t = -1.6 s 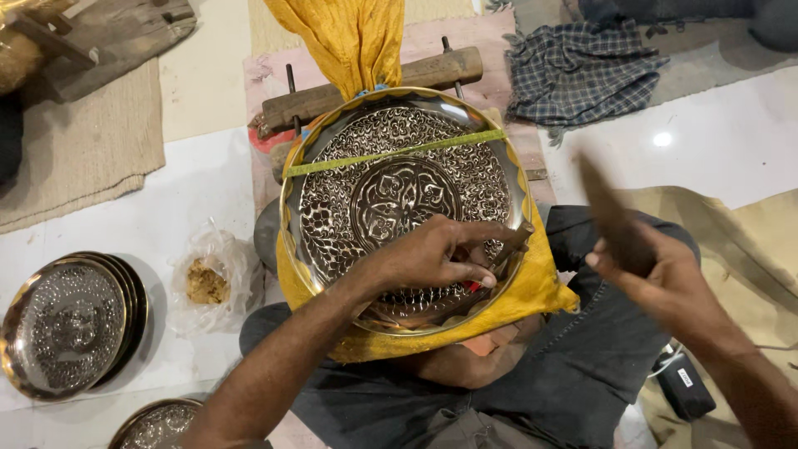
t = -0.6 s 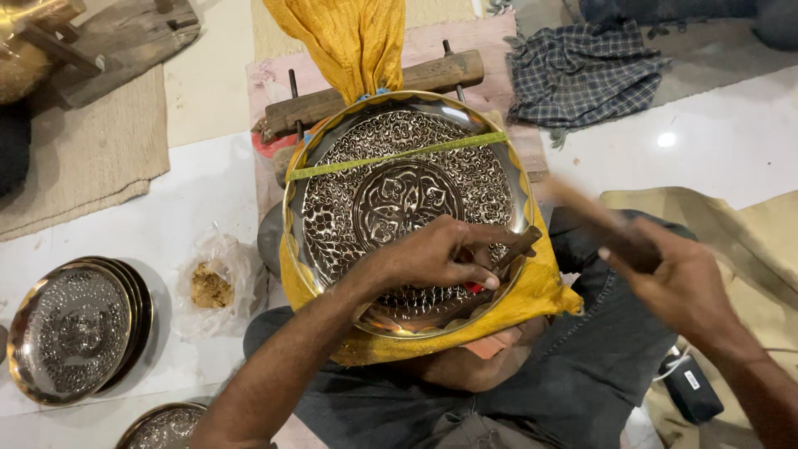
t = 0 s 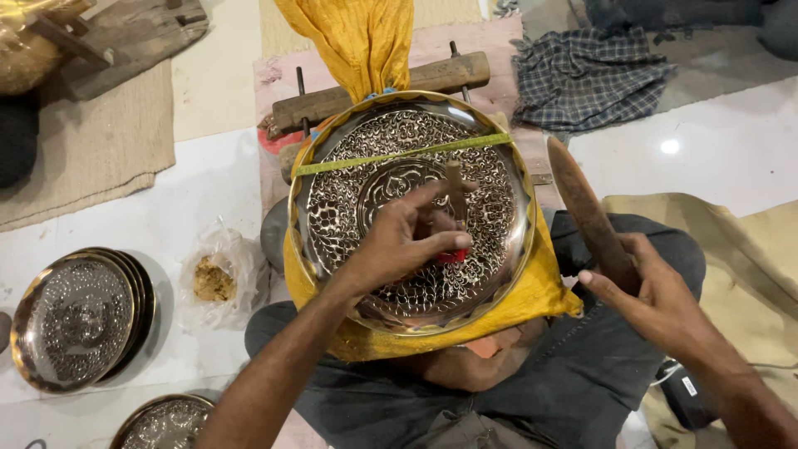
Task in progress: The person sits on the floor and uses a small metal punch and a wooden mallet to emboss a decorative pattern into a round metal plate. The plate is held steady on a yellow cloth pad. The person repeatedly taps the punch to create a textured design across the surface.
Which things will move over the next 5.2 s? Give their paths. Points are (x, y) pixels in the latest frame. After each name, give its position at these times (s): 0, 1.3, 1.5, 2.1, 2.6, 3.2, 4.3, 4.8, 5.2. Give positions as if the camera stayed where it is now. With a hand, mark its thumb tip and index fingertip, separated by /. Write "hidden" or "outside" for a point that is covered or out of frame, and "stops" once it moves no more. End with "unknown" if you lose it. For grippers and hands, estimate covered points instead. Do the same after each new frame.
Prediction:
small metal punch with red wrap: (458, 210) (468, 231) (461, 229) (430, 224) (445, 235) stops
flat wooden mallet stick: (592, 217) (549, 168) (547, 142) (528, 184) (518, 178) (505, 151) (514, 134) (504, 157) (521, 139)
left hand: (466, 243)/(472, 185) (462, 259)/(469, 212) (460, 257)/(460, 210) (446, 252)/(433, 205) (455, 261)/(440, 213) (444, 256)/(433, 216) (448, 257)/(435, 214) stops
right hand: (586, 280)/(609, 246) (565, 222)/(558, 162) (566, 214)/(563, 149) (570, 232)/(561, 177) (568, 223)/(552, 162) (549, 185)/(508, 139) (554, 190)/(531, 124) (574, 193)/(541, 141) (577, 196)/(558, 144)

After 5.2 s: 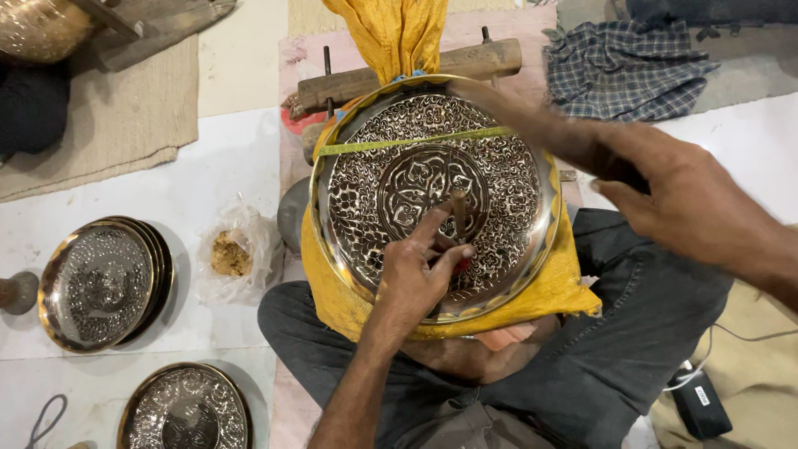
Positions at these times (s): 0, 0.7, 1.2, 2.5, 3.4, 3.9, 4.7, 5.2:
small metal punch with red wrap: (461, 224) (463, 227) (372, 211) (488, 242) (487, 243) (487, 244) (489, 240) (492, 240)
flat wooden mallet stick: (549, 132) (542, 180) (588, 224) (602, 220) (581, 213) (603, 186) (582, 214) (557, 213)
left hand: (467, 248)/(457, 203) (468, 252)/(462, 199) (400, 228)/(361, 181) (480, 271)/(496, 224) (481, 274)/(492, 224) (483, 272)/(492, 224) (485, 271)/(496, 222) (483, 270)/(498, 221)
right hand: (603, 194)/(587, 139) (626, 199)/(592, 150) (604, 280)/(612, 233) (618, 286)/(630, 228) (602, 280)/(603, 220) (605, 259)/(622, 184) (592, 273)/(595, 209) (594, 276)/(591, 210)

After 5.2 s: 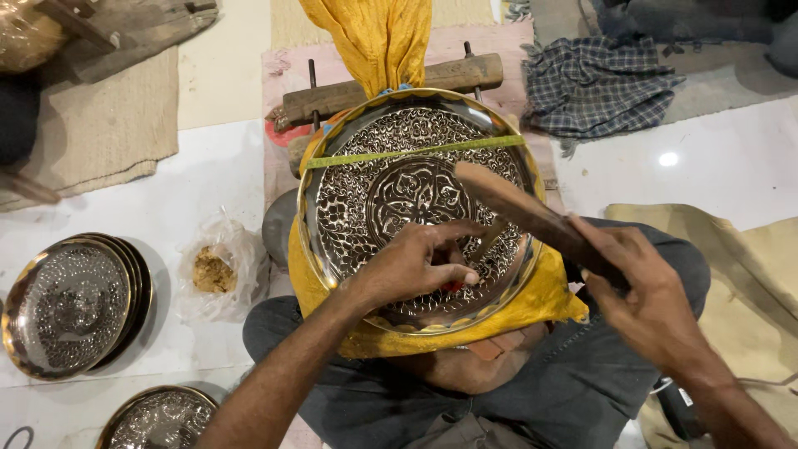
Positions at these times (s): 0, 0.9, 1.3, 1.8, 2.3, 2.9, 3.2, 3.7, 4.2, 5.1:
flat wooden mallet stick: (542, 222) (545, 230) (566, 230) (565, 233) (553, 249) (573, 228) (572, 234) (552, 234) (569, 230) (585, 227)
left hand: (473, 279)/(485, 231) (472, 284)/(486, 232) (467, 286)/(482, 234) (466, 288)/(484, 238) (469, 279)/(487, 233) (467, 281)/(487, 231) (466, 282)/(485, 233) (468, 277)/(491, 228) (470, 277)/(495, 228) (474, 283)/(504, 227)
right hand: (580, 283)/(574, 218) (581, 290)/(576, 226) (584, 297)/(586, 228) (583, 291)/(587, 225) (593, 314)/(588, 251) (584, 290)/(589, 226) (585, 288)/(585, 224) (591, 290)/(585, 232) (589, 285)/(594, 227) (582, 281)/(600, 216)

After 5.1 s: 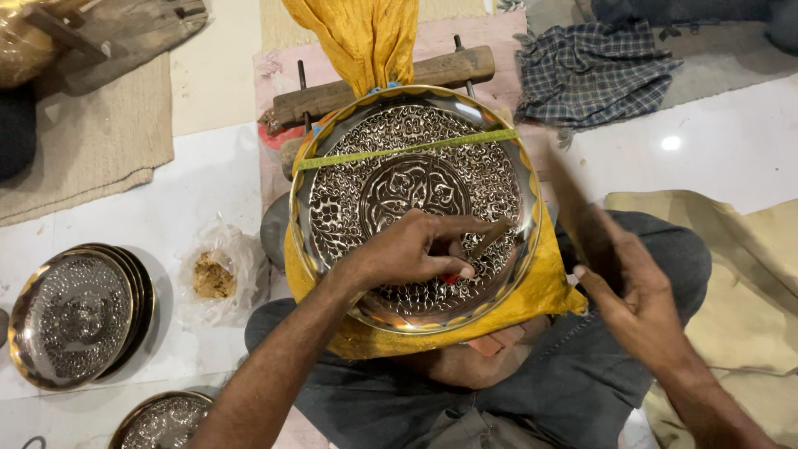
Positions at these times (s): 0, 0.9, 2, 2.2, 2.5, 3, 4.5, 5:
flat wooden mallet stick: (582, 218) (565, 204) (570, 212) (588, 185) (589, 175) (578, 201) (583, 214) (552, 220)
left hand: (473, 279)/(501, 222) (464, 273)/(479, 221) (463, 265)/(487, 219) (466, 265)/(484, 216) (467, 266)/(482, 218) (470, 265)/(487, 216) stops
right hand: (581, 273)/(597, 207) (577, 264)/(580, 201) (588, 266)/(592, 207) (589, 255)/(601, 197) (581, 248)/(597, 180) (581, 255)/(591, 199) (577, 262)/(591, 201) (592, 269)/(580, 212)

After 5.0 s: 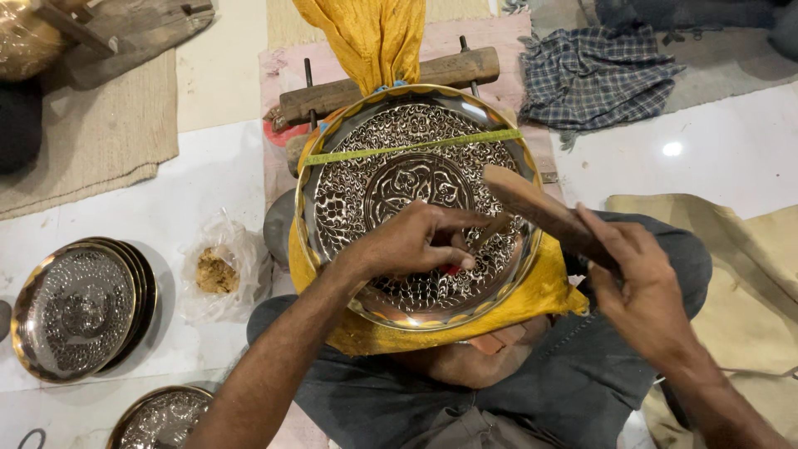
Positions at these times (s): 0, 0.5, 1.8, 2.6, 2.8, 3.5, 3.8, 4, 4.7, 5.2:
flat wooden mallet stick: (555, 221) (571, 216) (595, 193) (609, 175) (593, 190) (576, 211) (553, 217) (551, 217) (589, 220) (610, 207)
left hand: (472, 267)/(494, 216) (464, 265)/(488, 214) (466, 262)/(479, 210) (466, 265)/(479, 222) (467, 261)/(479, 218) (468, 266)/(481, 221) (467, 265)/(481, 220) (467, 265)/(482, 222) (470, 261)/(484, 221) (473, 267)/(499, 221)
right hand: (594, 270)/(583, 213) (586, 275)/(593, 214) (600, 255)/(614, 189) (598, 252)/(618, 186) (600, 259)/(613, 191) (586, 272)/(592, 211) (599, 270)/(580, 207) (598, 270)/(581, 212) (602, 280)/(610, 218) (605, 279)/(620, 217)

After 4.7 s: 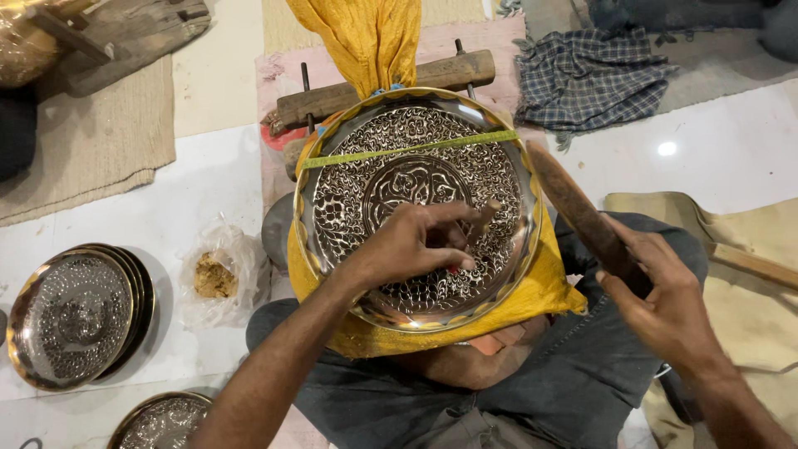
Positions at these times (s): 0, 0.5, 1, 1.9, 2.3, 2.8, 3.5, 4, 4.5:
small metal punch with red wrap: (476, 231) (489, 239) (491, 237) (493, 235) (493, 236) (494, 237) (482, 233) (469, 228) (479, 231)
flat wooden mallet stick: (586, 220) (607, 207) (615, 211) (617, 221) (603, 234) (614, 218) (590, 235) (583, 195) (556, 211)
left hand: (469, 262)/(482, 222) (472, 268)/(497, 222) (477, 268)/(497, 223) (480, 269)/(503, 221) (479, 266)/(501, 219) (477, 270)/(498, 222) (471, 264)/(489, 215) (465, 258)/(475, 214) (470, 264)/(480, 221)
right hand: (600, 279)/(607, 217) (604, 279)/(616, 216) (605, 275)/(625, 211) (607, 276)/(629, 211) (604, 280)/(620, 220) (600, 279)/(627, 218) (598, 290)/(606, 228) (589, 257)/(601, 193) (589, 257)/(586, 203)

